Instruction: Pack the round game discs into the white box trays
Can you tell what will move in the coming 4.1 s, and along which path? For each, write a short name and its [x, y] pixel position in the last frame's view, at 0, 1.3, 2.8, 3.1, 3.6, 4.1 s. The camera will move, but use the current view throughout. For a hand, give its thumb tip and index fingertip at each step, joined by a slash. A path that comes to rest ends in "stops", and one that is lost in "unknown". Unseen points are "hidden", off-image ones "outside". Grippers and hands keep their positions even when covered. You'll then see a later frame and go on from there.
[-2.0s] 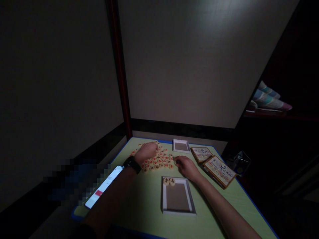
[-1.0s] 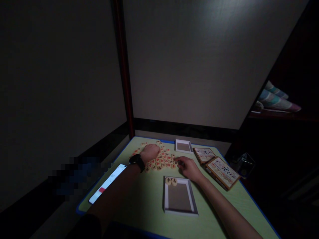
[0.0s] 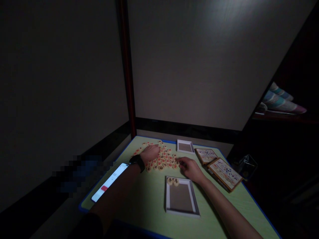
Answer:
round wooden game disc: hidden [165, 143] [171, 152] [173, 161] [174, 165] [174, 168]
left hand: [157, 155]/[158, 154] [174, 174]/[173, 171] unknown
right hand: [182, 167]/[175, 162] [167, 146]/[162, 145] [175, 155]/[169, 148] [178, 166]/[173, 157] [172, 169]/[174, 165] [171, 173]/[174, 166]

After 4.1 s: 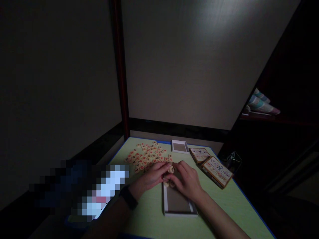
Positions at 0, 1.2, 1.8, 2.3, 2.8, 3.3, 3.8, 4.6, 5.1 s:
round wooden game disc: [171, 169] [168, 192] stops
round wooden game disc: hidden hidden hidden hidden hidden hidden [155, 153] [173, 159] [176, 192]
left hand: [172, 166]/[171, 169] [166, 172]/[165, 178] [166, 172]/[166, 178] [165, 168]/[163, 174] [166, 172]/[165, 178] [167, 173]/[165, 178] [167, 174]/[165, 179] [165, 165]/[163, 172] [166, 168]/[164, 175]
right hand: [169, 175]/[170, 168] [171, 197]/[167, 189] [172, 195]/[169, 190] [183, 175]/[181, 171] [179, 159]/[173, 160] [175, 163]/[171, 163] [160, 158]/[157, 160] [175, 163]/[171, 162] [180, 197]/[175, 191]

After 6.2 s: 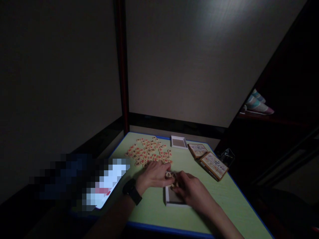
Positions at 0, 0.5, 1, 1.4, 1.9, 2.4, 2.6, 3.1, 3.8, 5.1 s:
left hand: [172, 179]/[168, 173] [170, 182]/[168, 173] [169, 179]/[167, 175] [169, 177]/[168, 174] [169, 177]/[168, 174] [161, 162]/[161, 160] [152, 153]/[154, 153] [133, 151]/[136, 153] [136, 161]/[141, 162] [169, 164]/[167, 164]
right hand: [178, 188]/[177, 184] [177, 187]/[170, 182] [176, 185]/[173, 183] [176, 186]/[174, 182] [178, 187]/[173, 183] [184, 164]/[183, 163] [185, 158]/[184, 156] [183, 162]/[180, 160] [182, 163]/[179, 162] [175, 195]/[169, 191]

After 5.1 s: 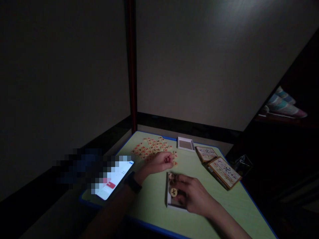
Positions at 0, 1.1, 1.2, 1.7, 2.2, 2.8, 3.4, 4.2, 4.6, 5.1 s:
round wooden game disc: hidden hidden hidden [171, 155] [177, 167] [177, 186] stops
left hand: [173, 165]/[171, 164] [167, 159]/[166, 160] [166, 159]/[164, 159] [165, 162]/[166, 158] [166, 163]/[167, 162] [168, 166]/[169, 168] [169, 167]/[169, 168] [169, 164]/[171, 164] [139, 156]/[144, 158] [141, 155]/[144, 157]
right hand: [177, 197]/[172, 193] [172, 190]/[174, 192] [175, 177]/[175, 180] [174, 158]/[174, 160] [178, 170]/[177, 169] [176, 197]/[169, 192] [176, 196]/[170, 191] [181, 178]/[178, 177] [191, 165]/[189, 161] [190, 167]/[186, 165]

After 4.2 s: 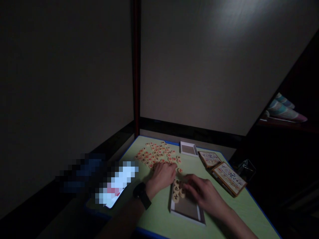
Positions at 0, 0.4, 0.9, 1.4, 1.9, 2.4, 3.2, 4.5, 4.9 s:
left hand: [173, 170]/[174, 171] [142, 162]/[147, 164] [144, 161]/[147, 164] [144, 163]/[146, 164] [157, 169]/[160, 167] [158, 160]/[158, 161] [147, 154]/[144, 156] [170, 169]/[169, 169] [183, 170]/[186, 167]
right hand: [186, 185]/[183, 184] [196, 171]/[192, 167] [195, 174]/[190, 171] [194, 175]/[189, 172] [194, 176]/[188, 175] [194, 176]/[188, 175] [193, 176]/[188, 175] [194, 176]/[189, 175] [194, 170]/[191, 169]

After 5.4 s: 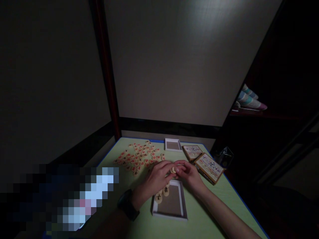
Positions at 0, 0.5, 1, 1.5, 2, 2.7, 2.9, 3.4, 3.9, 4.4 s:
round wooden game disc: [173, 170] [170, 170] [171, 168] [173, 171] [174, 174] [170, 185] [169, 188] [166, 197] stops
left hand: [173, 173]/[178, 166] [170, 172]/[176, 168] [171, 170]/[176, 166] [173, 174]/[179, 167] [175, 177]/[178, 169] [171, 177]/[179, 175] [172, 179]/[179, 174] [158, 170]/[159, 176] [158, 169]/[158, 172] [158, 170]/[158, 172]
right hand: [175, 169]/[174, 165] [175, 170]/[174, 168] [177, 167]/[177, 164] [174, 171]/[173, 166] [174, 173]/[173, 165] [178, 179]/[173, 165] [179, 176]/[174, 166] [172, 197]/[169, 196] [176, 203]/[171, 199] [170, 202]/[169, 198]

